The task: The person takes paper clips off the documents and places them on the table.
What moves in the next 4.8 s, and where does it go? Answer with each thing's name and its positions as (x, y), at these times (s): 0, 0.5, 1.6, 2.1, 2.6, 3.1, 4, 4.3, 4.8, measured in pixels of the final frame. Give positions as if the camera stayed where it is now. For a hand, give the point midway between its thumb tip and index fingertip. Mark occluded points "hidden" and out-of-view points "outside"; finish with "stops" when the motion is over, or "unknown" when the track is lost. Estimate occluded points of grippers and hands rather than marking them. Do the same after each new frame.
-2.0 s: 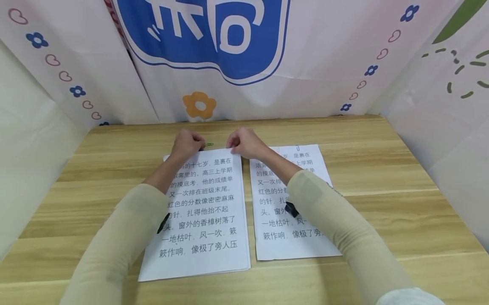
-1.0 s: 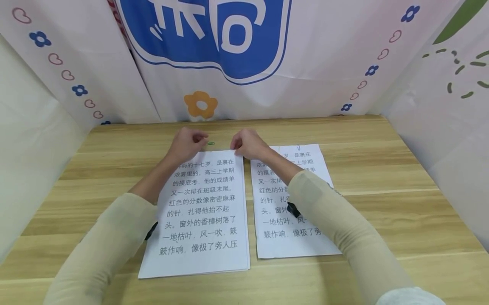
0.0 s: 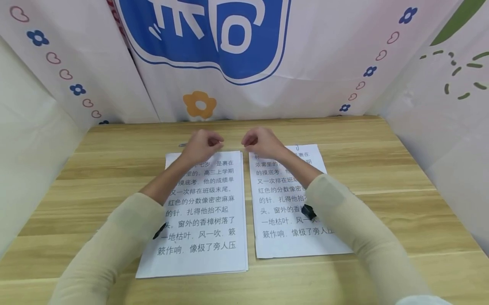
left hand: (216, 143) (230, 147) (244, 148) (247, 147) stops
right hand: (237, 147) (250, 145) (279, 143) (292, 139) (301, 138) (302, 141) (296, 138) (285, 137) (274, 141)

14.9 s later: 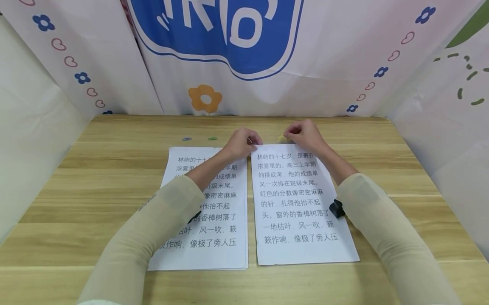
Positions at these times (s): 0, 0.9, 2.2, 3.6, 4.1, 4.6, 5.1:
right hand: (278, 135) (276, 134) (278, 137) (291, 139) (294, 143) stops

